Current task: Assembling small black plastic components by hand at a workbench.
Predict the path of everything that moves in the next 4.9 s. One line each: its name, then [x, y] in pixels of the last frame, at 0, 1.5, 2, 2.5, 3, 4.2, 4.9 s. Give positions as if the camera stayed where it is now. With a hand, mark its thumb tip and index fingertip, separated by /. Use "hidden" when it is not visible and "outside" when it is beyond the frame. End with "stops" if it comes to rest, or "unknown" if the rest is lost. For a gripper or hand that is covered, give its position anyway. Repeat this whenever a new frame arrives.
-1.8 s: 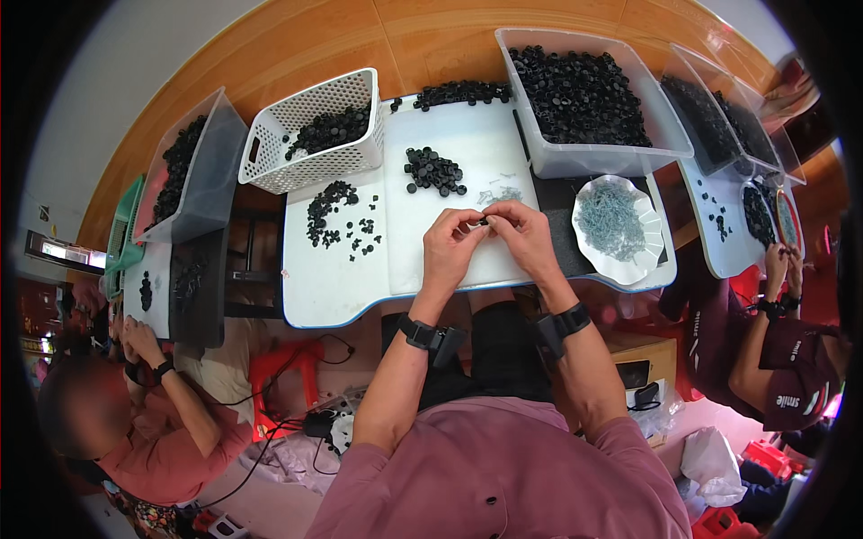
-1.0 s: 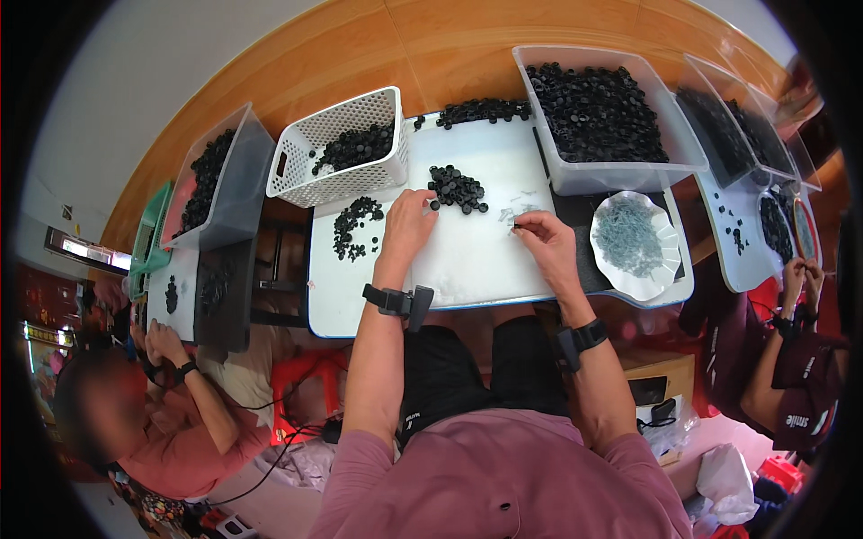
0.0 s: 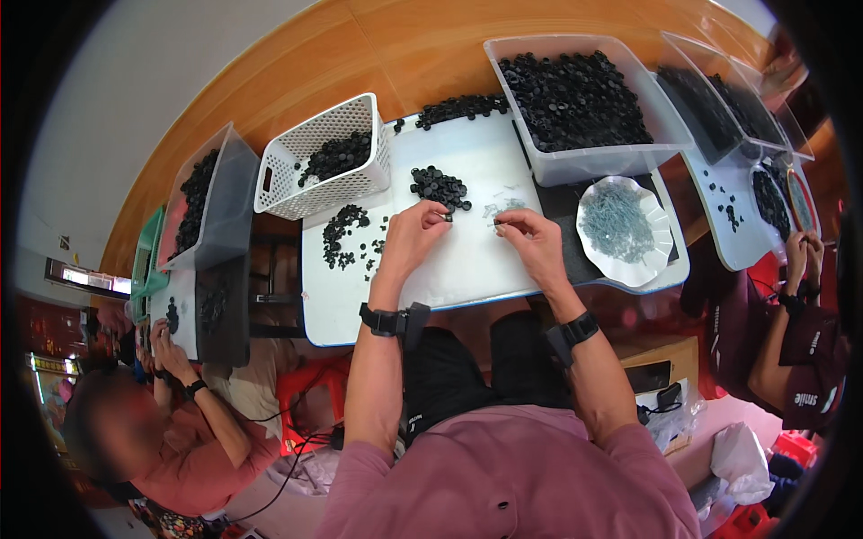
round black plastic cap: [448, 217] [481, 235] [482, 235] [483, 235] [481, 236] hidden hidden
left hand: [440, 229]/[441, 216] [486, 242]/[479, 230] [488, 242]/[480, 231] [488, 243]/[480, 232] [488, 242]/[479, 233] [470, 232]/[470, 224] [353, 159]/[324, 134]

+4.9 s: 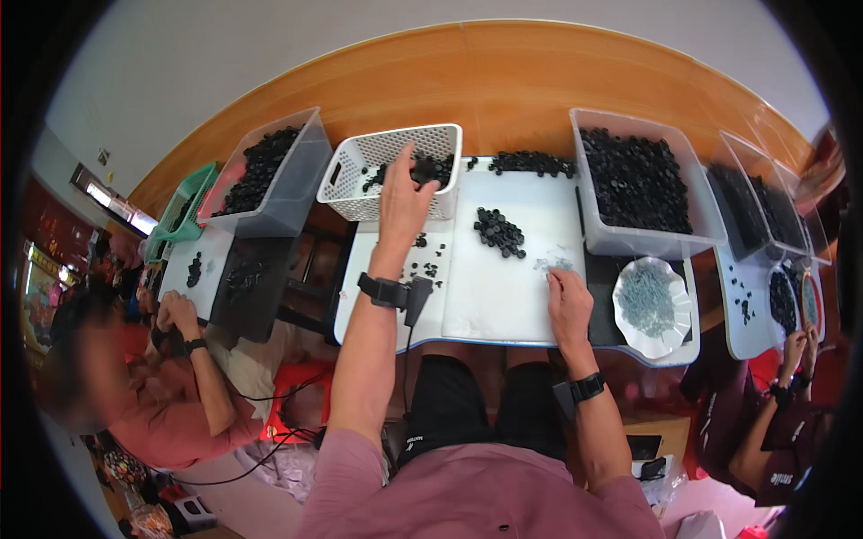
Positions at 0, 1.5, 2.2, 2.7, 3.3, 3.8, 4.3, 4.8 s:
small black plastic part: hidden hidden [515, 269] [522, 280] [523, 282] stops
left hand: [434, 181]/[414, 150] [496, 271]/[493, 266] [510, 277]/[514, 265] [523, 287]/[521, 272] stops
right hand: [553, 277]/[554, 273] [548, 278]/[549, 272] [545, 281]/[544, 273] [537, 286]/[535, 280] [533, 289]/[534, 284] [533, 286]/[536, 282] stops

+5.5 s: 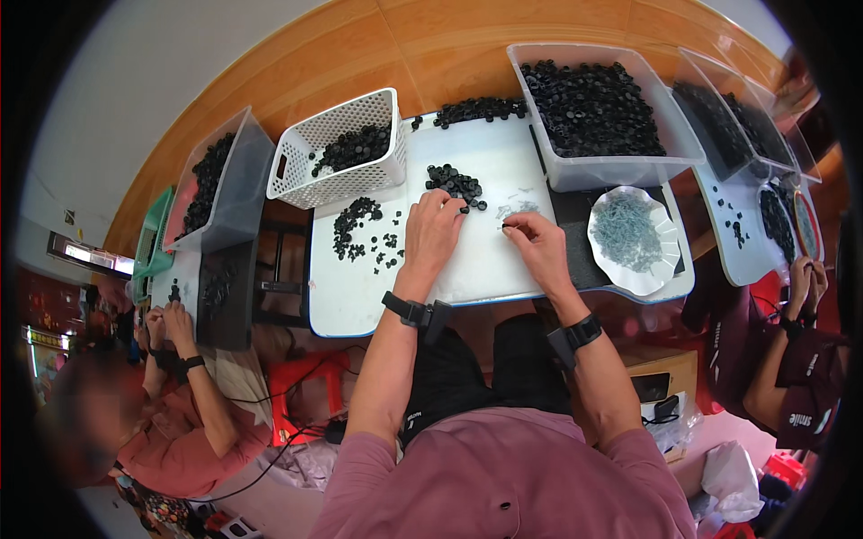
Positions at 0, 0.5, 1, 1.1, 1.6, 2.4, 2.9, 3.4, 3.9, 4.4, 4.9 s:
round black plastic cap: [464, 210] [470, 224] [492, 236] stops
left hand: [460, 218]/[460, 204] [472, 232]/[469, 216] [494, 244]/[489, 229] stops

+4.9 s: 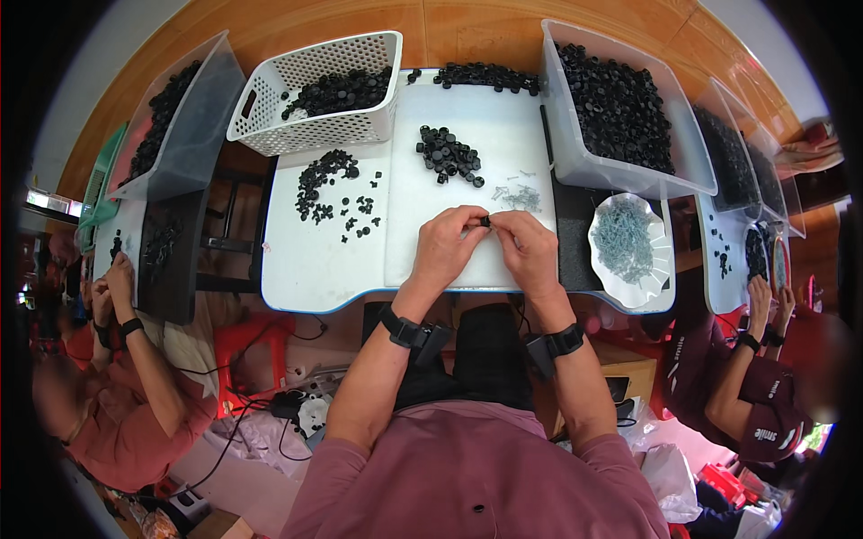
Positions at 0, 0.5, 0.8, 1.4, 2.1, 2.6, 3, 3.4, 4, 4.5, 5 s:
round black plastic cap: [484, 221] [482, 217] [482, 216] [474, 209] [469, 204] [469, 205] [470, 205] [470, 204] [467, 205] hidden hidden
left hand: [485, 228]/[482, 213] [481, 226]/[478, 208] [482, 223]/[481, 213] [477, 219]/[474, 207] [473, 213]/[468, 197] unknown
right hand: [499, 226]/[496, 219] [493, 227]/[489, 216] [501, 223]/[500, 210] [525, 214]/[524, 206] [517, 212]/[519, 205] [510, 215]/[515, 207] [517, 215]/[518, 209] [528, 215]/[526, 205] [503, 217]/[507, 213] [520, 214]/[518, 207] [521, 205]/[520, 199]

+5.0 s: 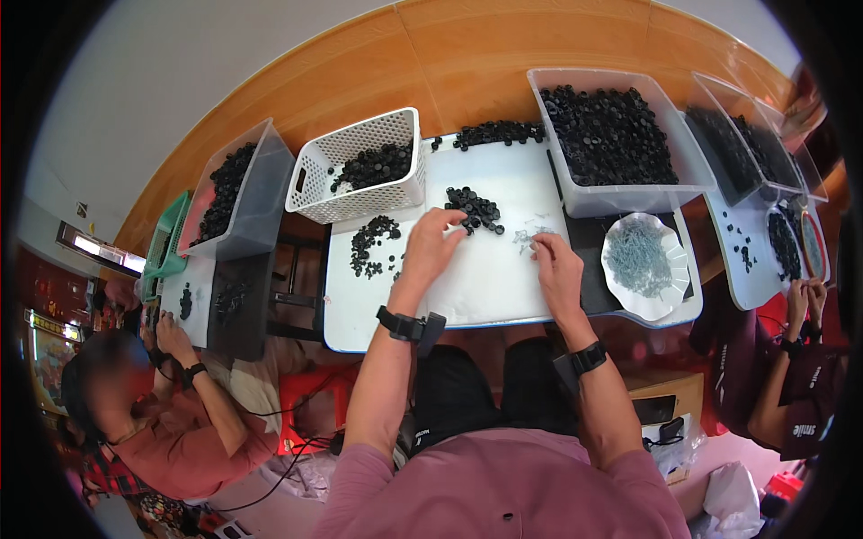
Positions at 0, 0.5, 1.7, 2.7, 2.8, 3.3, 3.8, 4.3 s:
small black plastic part: hidden [467, 235] [509, 259] [513, 258] [513, 258] [510, 259] [511, 262] [513, 256]
thin metal pin: hidden [529, 244] [516, 256] [515, 259] [514, 259] hidden hidden hidden
left hand: [461, 230]/[460, 214] [467, 239]/[467, 231] [509, 266]/[506, 249] stops
right hand: [540, 244]/[538, 239] [532, 248]/[533, 243] [524, 258]/[521, 250] [521, 263]/[519, 256] [517, 264]/[517, 257] [516, 262]/[518, 255] [516, 264]/[519, 257] [522, 258]/[520, 249]

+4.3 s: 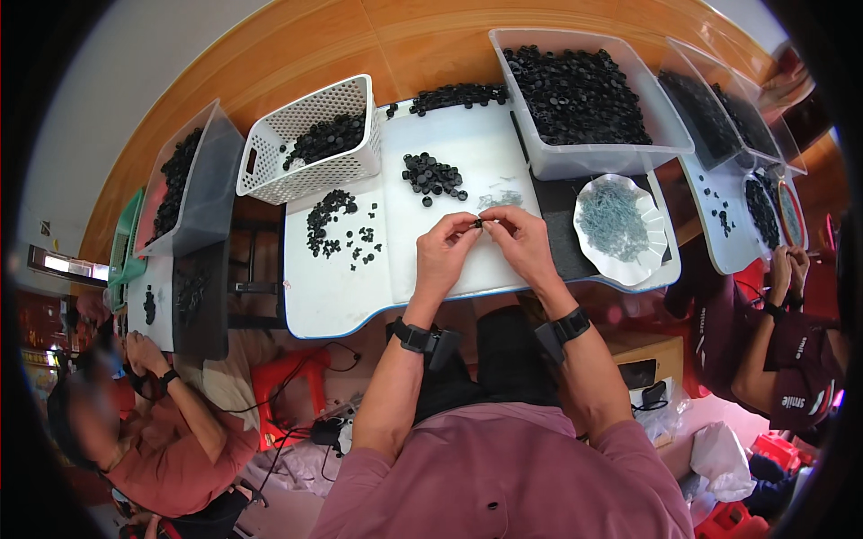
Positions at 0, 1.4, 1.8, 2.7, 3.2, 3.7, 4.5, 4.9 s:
round black plastic cap: [427, 201] [458, 224] [466, 224] stops
left hand: [477, 230]/[472, 217] [454, 230]/[449, 214] [466, 234]/[460, 219] [472, 236]/[466, 219] stops

